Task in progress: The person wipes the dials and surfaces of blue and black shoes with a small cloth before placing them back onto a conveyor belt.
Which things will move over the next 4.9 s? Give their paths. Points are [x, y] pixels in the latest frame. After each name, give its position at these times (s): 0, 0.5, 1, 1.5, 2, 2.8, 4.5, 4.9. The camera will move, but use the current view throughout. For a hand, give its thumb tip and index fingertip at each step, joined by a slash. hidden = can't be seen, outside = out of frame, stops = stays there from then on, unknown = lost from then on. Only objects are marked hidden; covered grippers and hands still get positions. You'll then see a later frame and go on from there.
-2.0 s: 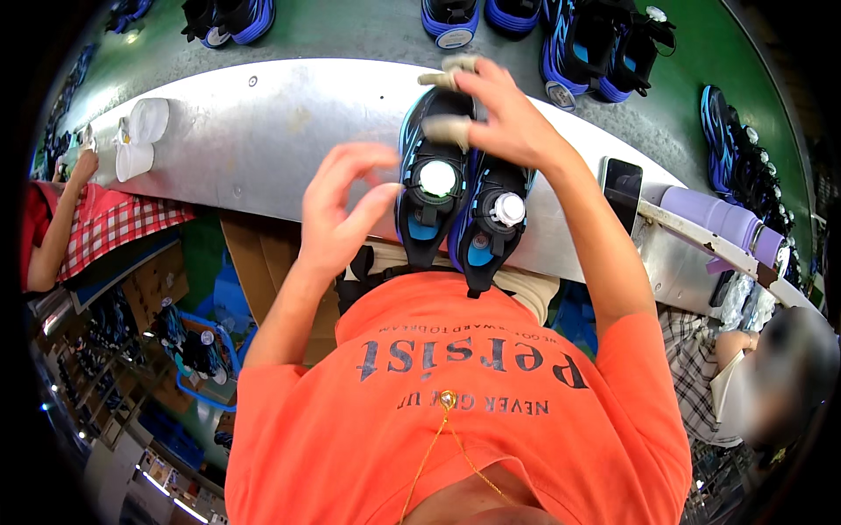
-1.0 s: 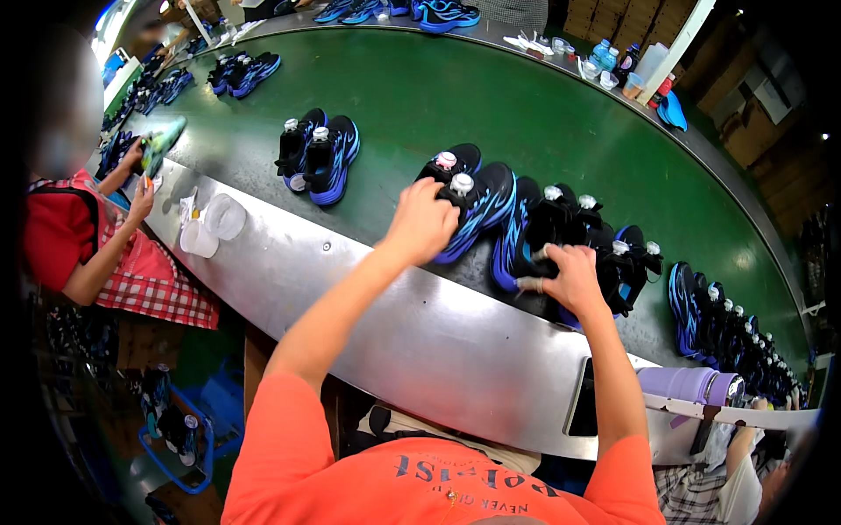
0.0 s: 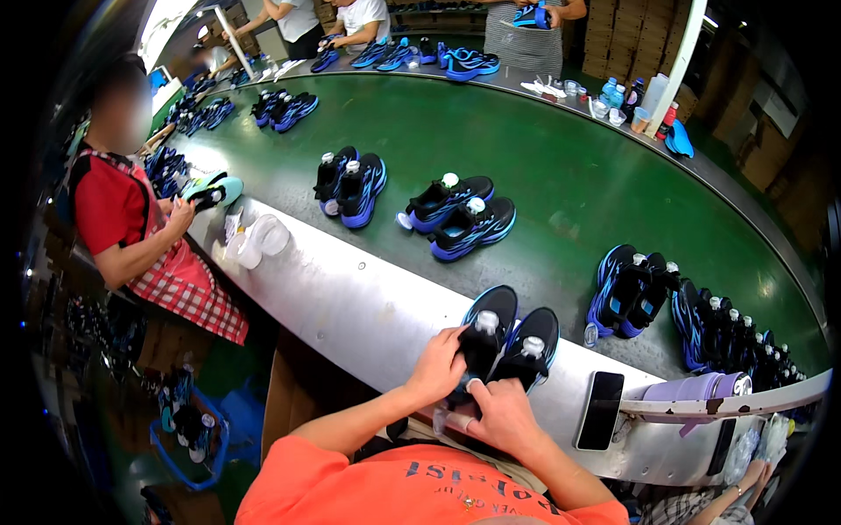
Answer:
black and blue dial shoe: [484, 335] [469, 325] [469, 325] [469, 325] [469, 325] [471, 354] [500, 360] [505, 364]
black and blue dial shoe: [528, 352] [518, 374] [510, 394] [517, 397] [528, 389] [506, 405] [526, 411] [529, 414]
left hand: [463, 355]/[467, 330] [484, 387]/[494, 368] [501, 364]/[499, 356] [507, 406]/[502, 415] [504, 414]/[503, 413] [466, 335]/[466, 331] [520, 392]/[523, 378] [521, 396]/[529, 383]
right hand: [456, 418]/[472, 390] [549, 392]/[526, 360] [533, 404]/[518, 378] [533, 402]/[528, 382] [528, 408]/[537, 390] [491, 363]/[478, 322] [543, 439]/[544, 409] [547, 434]/[551, 405]

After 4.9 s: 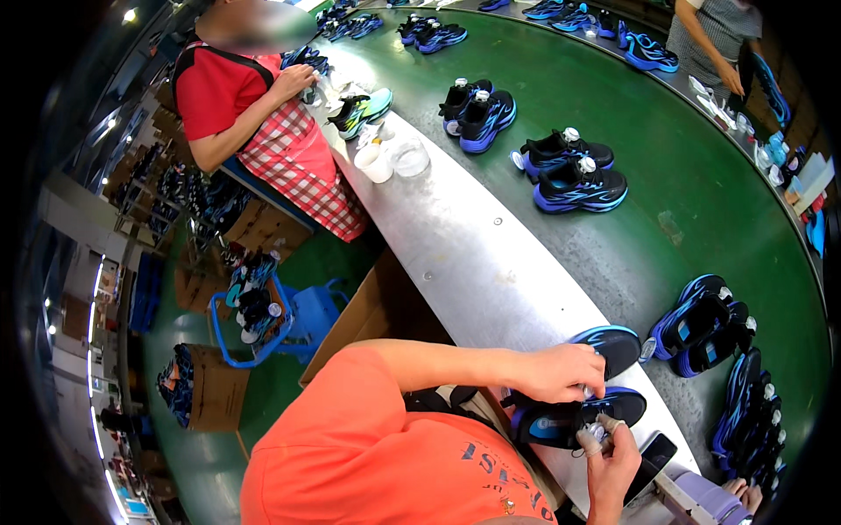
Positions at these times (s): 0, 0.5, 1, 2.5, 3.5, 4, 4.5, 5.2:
black and blue dial shoe: [585, 361] [589, 369] [564, 339] [564, 339] [564, 339] [564, 339] [570, 338] [549, 351]
black and blue dial shoe: [578, 419] [583, 422] [590, 420] [577, 385] [581, 390] [578, 387] [572, 393] [567, 395]
left hand: [582, 398]/[596, 389] [585, 396]/[605, 390] [570, 437]/[557, 441] [546, 401]/[544, 407] [551, 403]/[555, 412] [551, 403]/[543, 413] [563, 348]/[573, 329] [557, 358]/[579, 343]
right hand: [582, 446]/[601, 420] [580, 448]/[598, 423] [587, 446]/[595, 422] [592, 380]/[592, 360] [571, 401]/[581, 383] [591, 385]/[601, 370] [624, 339]/[632, 327] [582, 293]/[583, 283]

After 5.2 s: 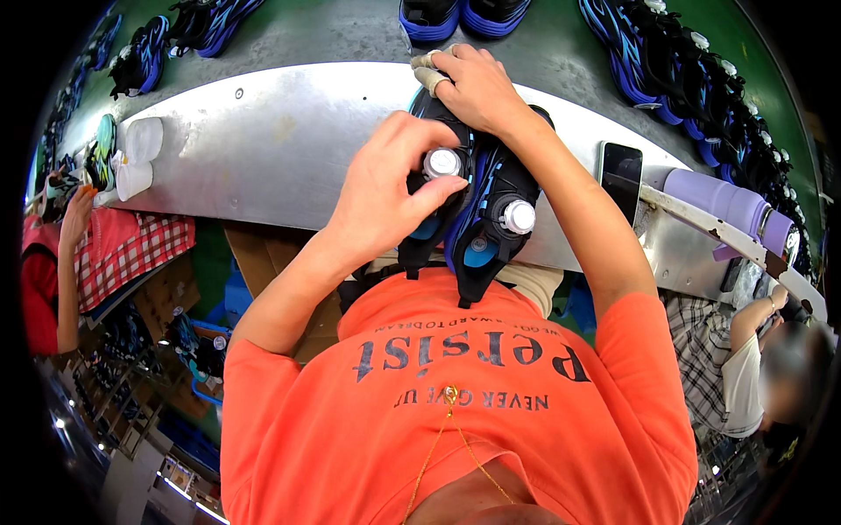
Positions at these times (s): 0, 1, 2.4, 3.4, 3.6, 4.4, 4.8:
black and blue dial shoe: [438, 171] [436, 168] [441, 159] [442, 157] [434, 162] [209, 53] outside
black and blue dial shoe: [499, 210] [499, 210] [499, 210] [499, 210] [499, 210] [265, 47] outside
black and blue dial shoe: [430, 18] [430, 18] [430, 18] [430, 18] [430, 18] [405, 5] [395, 158]
black and blue dial shoe: [495, 16] [495, 16] [495, 16] [495, 16] [495, 16] outside [474, 127]
left hand: [450, 186]/[463, 146] [400, 198]/[408, 199] [428, 183]/[449, 180] [431, 185]/[452, 182] [451, 225]/[439, 211] [228, 79]/[219, 86] outside
right hand: [426, 77]/[419, 64] [449, 68]/[443, 54] [446, 185]/[434, 152] [469, 167]/[470, 154] [467, 170]/[487, 159] [393, 49]/[409, 28] [420, 234]/[415, 212]

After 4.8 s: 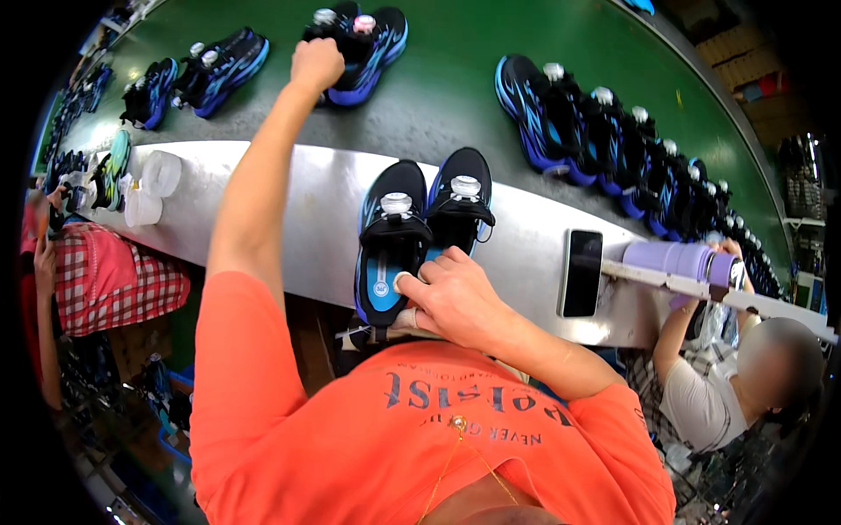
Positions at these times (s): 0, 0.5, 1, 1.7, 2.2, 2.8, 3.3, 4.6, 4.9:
black and blue dial shoe: [328, 39] [294, 90] stops
black and blue dial shoe: [368, 55] [339, 88] stops
black and blue dial shoe: [392, 240] [382, 234] [393, 235] [393, 235] [393, 235] [406, 251] [421, 256] [471, 303] [471, 303]
black and blue dial shoe: [457, 217] [451, 273] [466, 268] [461, 278] [457, 302] [457, 302] [457, 302] [497, 303] [503, 298]
left hand: [338, 53]/[332, 48] [358, 255]/[353, 219] [421, 273]/[420, 259] [438, 294]/[439, 301] [383, 270]/[388, 256] [363, 228]/[364, 232] [403, 277]/[407, 286] [464, 297]/[460, 292] [488, 316]/[491, 318]
right hand: [411, 306]/[409, 287] [463, 306]/[442, 293] [466, 275]/[440, 228] [463, 287]/[461, 260] [473, 253]/[465, 224] [431, 266]/[410, 240] [420, 269]/[424, 246] [496, 305]/[496, 275] [499, 313]/[494, 281]

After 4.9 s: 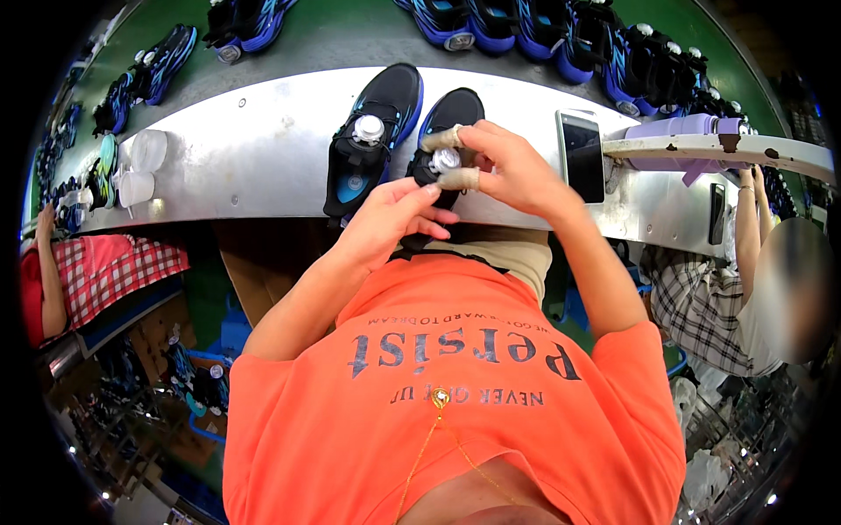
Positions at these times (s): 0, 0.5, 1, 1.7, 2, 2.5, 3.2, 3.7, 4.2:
black and blue dial shoe: [371, 138] [371, 138] [371, 138] [371, 138] [371, 138] [371, 138] [371, 138] [369, 132] [384, 159]
black and blue dial shoe: [443, 155] [452, 158] [449, 159] [448, 159] [451, 160] [450, 159] [450, 162] [443, 176] [443, 176]
left hand: [439, 187]/[449, 194] [441, 192]/[456, 198] [442, 194]/[457, 203] [450, 185]/[465, 194] [453, 185]/[464, 196] [450, 190]/[463, 201] [448, 192]/[465, 201] [384, 145]/[382, 118] [389, 163]/[397, 127]
right hand: [450, 180]/[436, 145] [451, 182]/[448, 153] [461, 180]/[451, 152] [447, 180]/[449, 154] [445, 175]/[443, 154] [458, 188]/[461, 163] [457, 187]/[449, 158] [408, 108]/[410, 73] [363, 107]/[358, 93]

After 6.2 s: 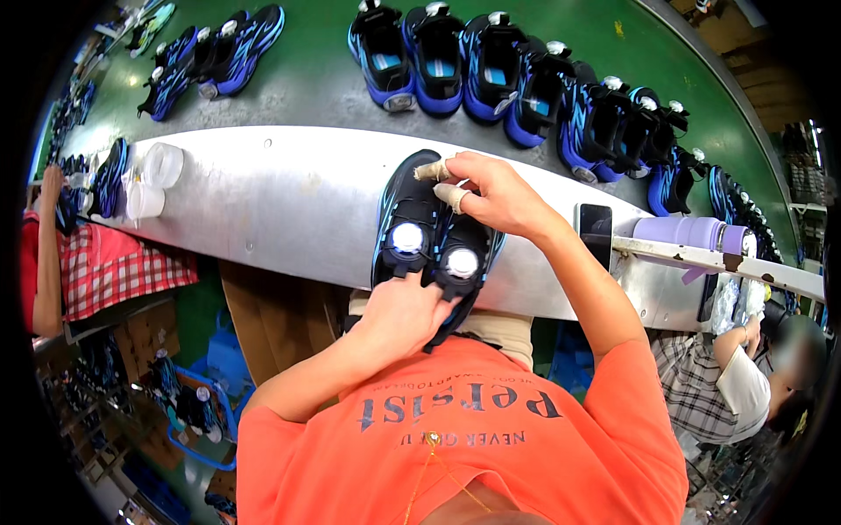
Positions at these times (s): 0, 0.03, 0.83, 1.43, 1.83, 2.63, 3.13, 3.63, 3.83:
black and blue dial shoe: [407, 234] [406, 227] [271, 64] stops
black and blue dial shoe: [464, 262] [462, 257] [312, 59] stops
black and blue dial shoe: [381, 55] [381, 55] [369, 42] [295, 180] stops
black and blue dial shoe: [436, 59] [436, 59] [428, 59] [339, 225] [327, 205] [356, 208] stops
black and blue dial shoe: [491, 68] [491, 68] [483, 64] [431, 212] [437, 201] stops
black and blue dial shoe: [536, 92] [536, 92] [526, 86] [492, 234] [483, 263] [496, 261] [499, 257] [506, 256] [505, 253]
left hand: [440, 310]/[431, 300] [433, 302]/[424, 298] [428, 109]/[414, 88] [261, 268]/[291, 237] [246, 243]/[274, 222] [444, 248]/[440, 247] [461, 283]/[453, 289] [469, 287]/[463, 286] [470, 303]/[466, 296]
right hand: [450, 193]/[428, 174] [450, 184]/[433, 167] [493, 114]/[502, 92] [431, 324]/[438, 283] [544, 240]/[526, 214] [495, 271]/[486, 259] [500, 280]/[488, 262] [489, 288]/[497, 261] [500, 256]/[501, 240]

